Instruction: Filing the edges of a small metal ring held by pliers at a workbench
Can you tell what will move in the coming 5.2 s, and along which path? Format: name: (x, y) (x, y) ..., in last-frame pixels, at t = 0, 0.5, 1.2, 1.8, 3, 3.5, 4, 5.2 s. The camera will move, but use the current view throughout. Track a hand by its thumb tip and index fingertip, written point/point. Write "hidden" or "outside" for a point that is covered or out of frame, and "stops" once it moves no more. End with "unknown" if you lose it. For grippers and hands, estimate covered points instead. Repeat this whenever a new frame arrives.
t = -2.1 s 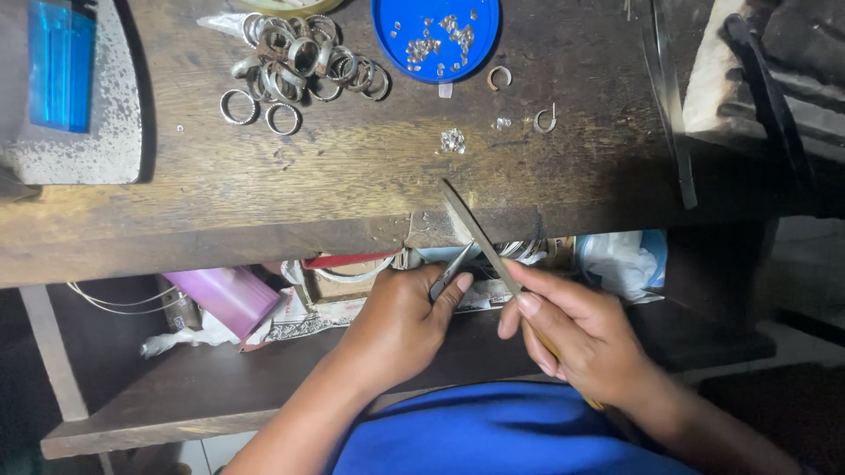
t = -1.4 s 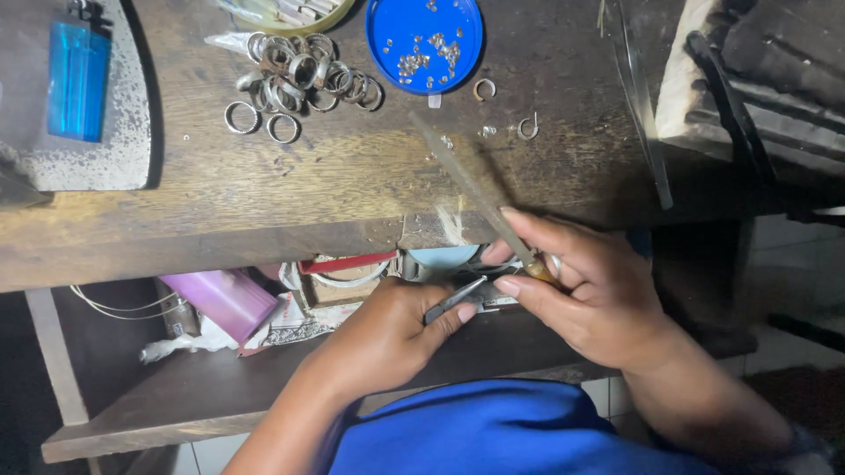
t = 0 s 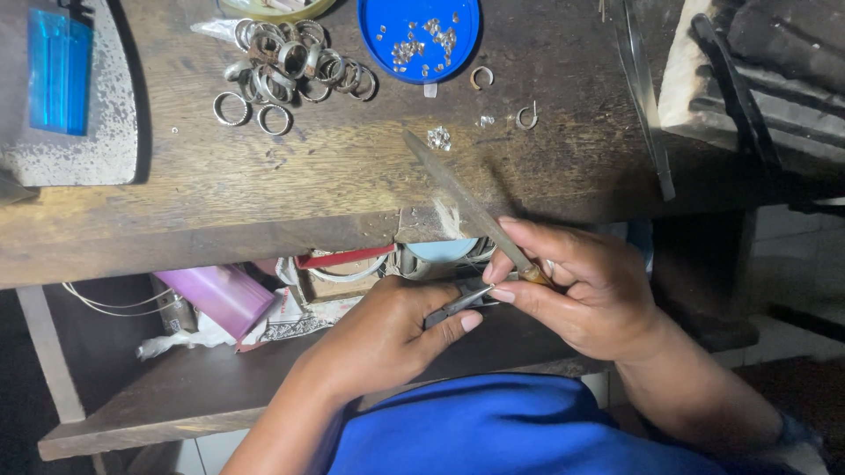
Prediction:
metal file with wooden handle: (502, 243) (499, 243) (544, 296) (513, 256) (517, 246) (504, 244) (515, 246) (582, 234)
needle-nose pliers: (453, 307) (451, 306) (432, 269) (433, 275) (436, 314) (430, 314) (424, 309) (419, 326)
tiny silver ring piece: (491, 286) (490, 285) (461, 241) (460, 245) hidden hidden hidden hidden
left hand: (478, 322)/(490, 297) (478, 317)/(485, 299) (449, 273)/(418, 304) (453, 279)/(419, 313) (471, 326)/(446, 340) (466, 319)/(441, 333) (461, 313)/(446, 324) (460, 324)/(422, 347)
right hand: (502, 295)/(507, 223) (500, 293)/(505, 224) (560, 309)/(533, 271) (537, 279)/(507, 240) (508, 272)/(487, 200) (506, 271)/(482, 207) (509, 261)/(486, 202) (550, 240)/(538, 174)

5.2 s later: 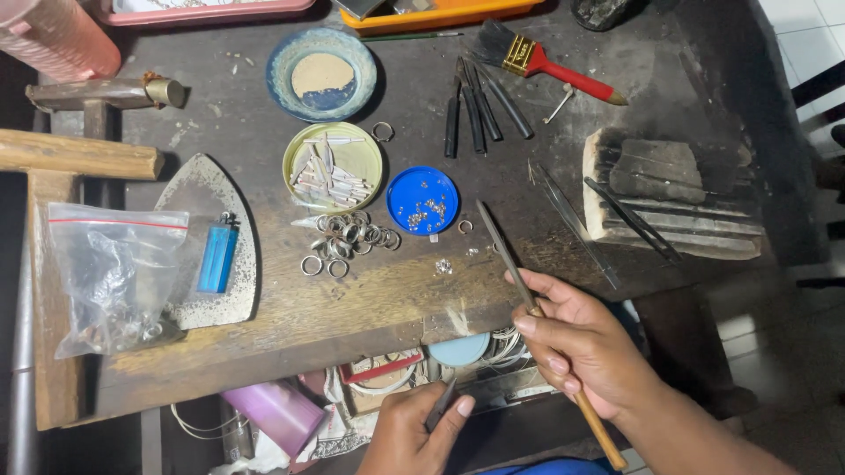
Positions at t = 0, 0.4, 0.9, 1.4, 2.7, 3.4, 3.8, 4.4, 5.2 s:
metal file with wooden handle: (539, 317) (538, 309) (539, 305) (536, 304) (487, 248) (495, 255) (505, 267) (507, 266) (498, 243)
needle-nose pliers: (440, 405) (440, 405) (441, 403) (441, 400) (445, 406) (444, 402) (434, 396) (440, 293) (403, 316)
left hand: (469, 399)/(444, 424) (470, 399)/(447, 421) (471, 398)/(443, 424) (470, 397)/(442, 423) (470, 398)/(447, 421) (469, 394)/(449, 417) (461, 388)/(436, 410) (430, 316)/(444, 265) (432, 315)/(439, 300)
right hand: (516, 322)/(503, 281) (516, 319)/(506, 270) (518, 296)/(507, 263) (513, 308)/(503, 263) (466, 267)/(472, 210) (484, 276)/(486, 225) (497, 285)/(494, 236) (501, 288)/(498, 238) (500, 253)/(485, 211)

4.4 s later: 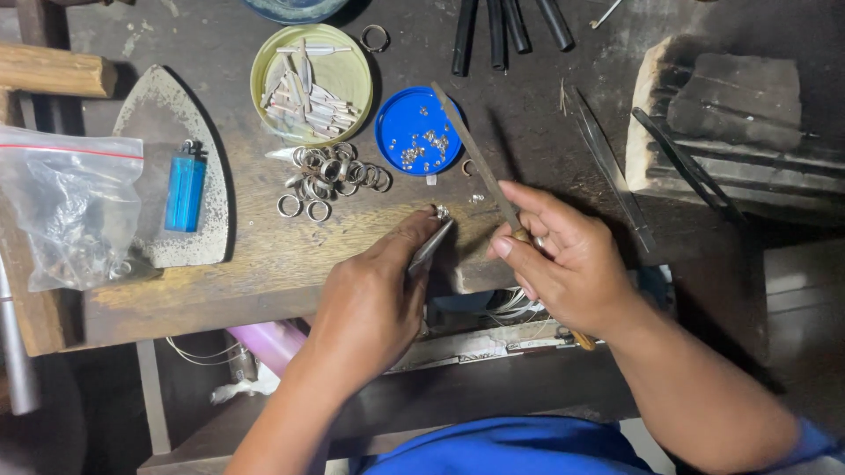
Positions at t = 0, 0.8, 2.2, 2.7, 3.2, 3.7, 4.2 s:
metal file with wooden handle: (512, 222) (501, 194) (502, 332) (506, 332) (514, 355) (537, 315) (539, 323)
needle-nose pliers: (426, 251) (379, 276) (430, 346) (421, 351) (428, 359) (438, 374) (471, 364)
left hand: (414, 276)/(433, 217) (411, 278)/(424, 259) (472, 352)/(481, 346) (475, 366)/(481, 377) (476, 362)/(487, 374) (466, 383)/(478, 360) (438, 401)/(453, 342)
right hand: (502, 247)/(504, 186) (504, 206)/(488, 152) (488, 344)/(480, 294) (483, 361)/(486, 293) (491, 361)/(492, 309) (510, 343)/(508, 268) (511, 347)/(501, 270)

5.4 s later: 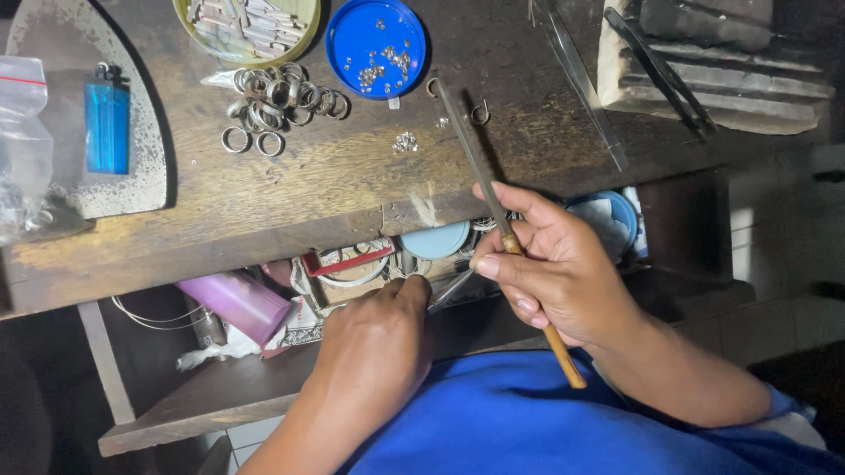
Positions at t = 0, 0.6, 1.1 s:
left hand: (414, 323)/(411, 311) (452, 312)/(432, 323) (458, 322)/(434, 329)
right hand: (479, 264)/(475, 190) (481, 280)/(484, 190) (483, 285)/(496, 197)

